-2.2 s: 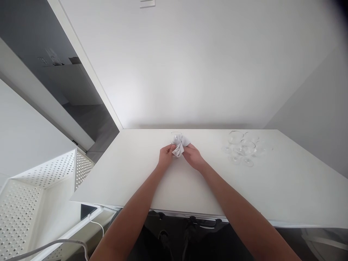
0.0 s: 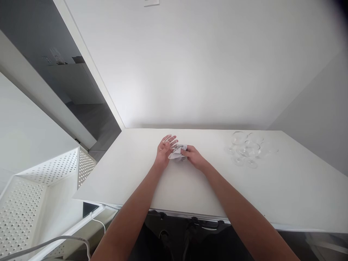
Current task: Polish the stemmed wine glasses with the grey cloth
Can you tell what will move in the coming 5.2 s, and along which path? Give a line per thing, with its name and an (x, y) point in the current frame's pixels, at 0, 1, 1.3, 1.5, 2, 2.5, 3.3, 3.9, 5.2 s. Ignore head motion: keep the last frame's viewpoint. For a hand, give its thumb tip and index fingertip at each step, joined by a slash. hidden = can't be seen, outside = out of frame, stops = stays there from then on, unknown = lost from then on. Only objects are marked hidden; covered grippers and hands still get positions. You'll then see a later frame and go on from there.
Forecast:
grey cloth: (178, 153) (183, 147) (184, 150) (187, 151) (181, 160) (182, 167) (220, 166) (203, 168) (185, 159)
stemmed wine glass: (171, 145) (171, 144) (173, 145) (173, 144) (171, 143) (175, 143) (226, 146) (229, 146) (229, 146)
left hand: (169, 142)/(171, 136) (177, 150)/(171, 138) (179, 152)/(174, 139) (177, 150)/(172, 138) (176, 146)/(171, 136) (180, 147)/(175, 135) (174, 142)/(174, 140) (176, 143)/(178, 149) (181, 149)/(179, 153)
right hand: (179, 150)/(178, 151) (184, 146)/(185, 141) (185, 147)/(185, 142) (187, 148)/(187, 145) (184, 164)/(173, 155) (182, 165)/(173, 154) (225, 170)/(218, 157) (206, 169)/(202, 165) (185, 156)/(182, 155)

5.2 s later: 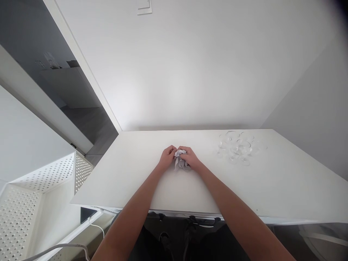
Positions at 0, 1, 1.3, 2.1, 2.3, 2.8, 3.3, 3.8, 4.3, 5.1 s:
grey cloth: (181, 159) (176, 170) (175, 174) (176, 174) (175, 174) (166, 189) (164, 188) (168, 187) (170, 185) (168, 188)
stemmed wine glass: (222, 146) (222, 146) (222, 146) (225, 144) (223, 142) (180, 144) (141, 147) (142, 144) stops
stemmed wine glass: (230, 139) (230, 139) (230, 139) (229, 137) (226, 136) (178, 137) (141, 141) (136, 140) stops
stemmed wine glass: (239, 150) (239, 150) (239, 150) (239, 150) (239, 150) (239, 150) (239, 150) (239, 150) (239, 150) (218, 147)
stemmed wine glass: (253, 150) (253, 150) (253, 150) (253, 150) (253, 150) (253, 150) (253, 150) (253, 150) (253, 150) (231, 147)
left hand: (177, 150)/(176, 154) (178, 163)/(179, 164) (179, 166)/(181, 168) (178, 167)/(183, 168) (178, 168)/(183, 169) (172, 187)/(172, 188) (171, 187)/(170, 186) (175, 184)/(175, 185) stops
right hand: (181, 157)/(178, 156) (209, 167)/(213, 160) (210, 160)/(216, 151) (209, 153)/(220, 148) (206, 154)/(216, 149) (172, 162)/(175, 151) (143, 164)/(139, 154) (165, 167)/(159, 156) (236, 174)/(237, 162) (209, 166)/(209, 156)

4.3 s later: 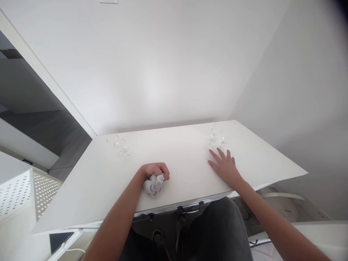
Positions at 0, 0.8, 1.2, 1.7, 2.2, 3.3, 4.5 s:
grey cloth: (154, 184) (152, 187) (151, 187) (151, 187) (152, 185) (151, 187) (170, 151)
stemmed wine glass: (214, 138) (195, 141) (150, 138) (129, 141) stops
stemmed wine glass: (223, 138) (205, 139) (158, 135) (138, 136) stops
stemmed wine glass: (217, 130) (217, 130) (217, 130) (217, 130) (217, 130) (157, 146) (133, 152)
left hand: (160, 180)/(161, 181) (159, 181)/(160, 182) (159, 182)/(159, 183) (158, 182)/(159, 184) (158, 180)/(161, 182) (159, 182)/(158, 183) (156, 146)/(156, 150)
right hand: (211, 161)/(211, 151) (189, 159)/(189, 149) (151, 158)/(148, 149) (134, 158)/(131, 150) (175, 151)/(174, 151) (155, 156)/(156, 157) (172, 144)/(170, 147)

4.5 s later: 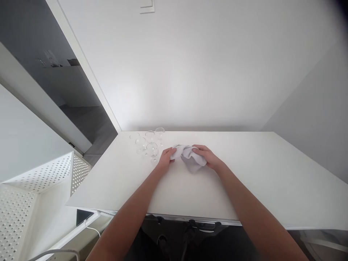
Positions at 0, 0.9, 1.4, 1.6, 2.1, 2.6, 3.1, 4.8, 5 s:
grey cloth: (189, 157) (185, 159) (185, 154) (188, 154) (186, 154) (192, 153) (199, 166) hidden (190, 152)
stemmed wine glass: (153, 152) (153, 152) (153, 152) (153, 152) (153, 152) (153, 152) (153, 152) (184, 155) (184, 152)
left hand: (175, 149)/(174, 153) (180, 153)/(175, 148) (177, 150)/(172, 149) (174, 149)/(169, 148) (173, 147)/(171, 146) (175, 151)/(170, 150) (182, 159)/(185, 160) (182, 161)/(181, 152) (181, 159)/(179, 151)
right hand: (193, 150)/(190, 152) (190, 147)/(187, 147) (194, 150)/(195, 138) (201, 146)/(198, 138) (201, 152)/(194, 145) (206, 148)/(208, 148) (197, 152)/(198, 154) unknown

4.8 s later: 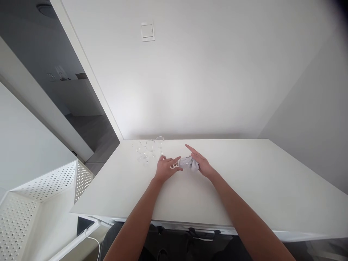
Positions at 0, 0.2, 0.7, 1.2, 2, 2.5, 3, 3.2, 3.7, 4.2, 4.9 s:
grey cloth: hidden (188, 159) (186, 161) (185, 160) (190, 161) (190, 162) (192, 157) (197, 154) (182, 157) (184, 159) (183, 147)
stemmed wine glass: (183, 162) (183, 159) (182, 160) (182, 160) (184, 162) (185, 162) (184, 158) (181, 154) (179, 155) (185, 162) (177, 152)
left hand: (182, 168)/(180, 159) (181, 166)/(179, 158) (181, 166)/(178, 158) (181, 165)/(178, 157) (182, 167)/(180, 158) (183, 168)/(181, 159) (179, 163)/(176, 165) (178, 162)/(176, 166) (178, 159)/(177, 167) (179, 162)/(179, 172) (176, 154)/(177, 162)

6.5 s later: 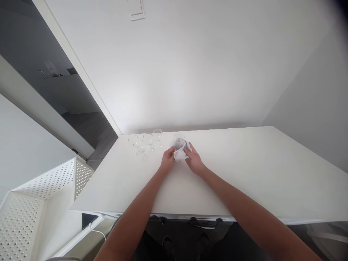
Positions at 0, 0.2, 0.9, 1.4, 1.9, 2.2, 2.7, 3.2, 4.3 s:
grey cloth: (181, 150) (179, 151) (180, 159) (180, 162) (180, 160) (182, 163) (182, 162) (181, 159) (184, 151)
stemmed wine glass: (179, 143) (176, 143) (173, 148) (171, 147) (172, 147) (172, 148) (172, 147) (171, 147) (168, 146)
left hand: (180, 152)/(179, 157) (179, 153)/(177, 158) (176, 151)/(177, 144) (174, 150)/(176, 144) (175, 150)/(175, 144) (173, 149)/(175, 144) (174, 149)/(175, 144) (174, 149)/(175, 143) (176, 150)/(166, 143)
right hand: (185, 146)/(182, 144) (181, 150)/(181, 151) (177, 155)/(177, 156) (178, 154)/(180, 158) (178, 155)/(181, 158) (180, 153)/(180, 159) (180, 152)/(180, 157) (180, 151)/(181, 156) (186, 149)/(184, 146)

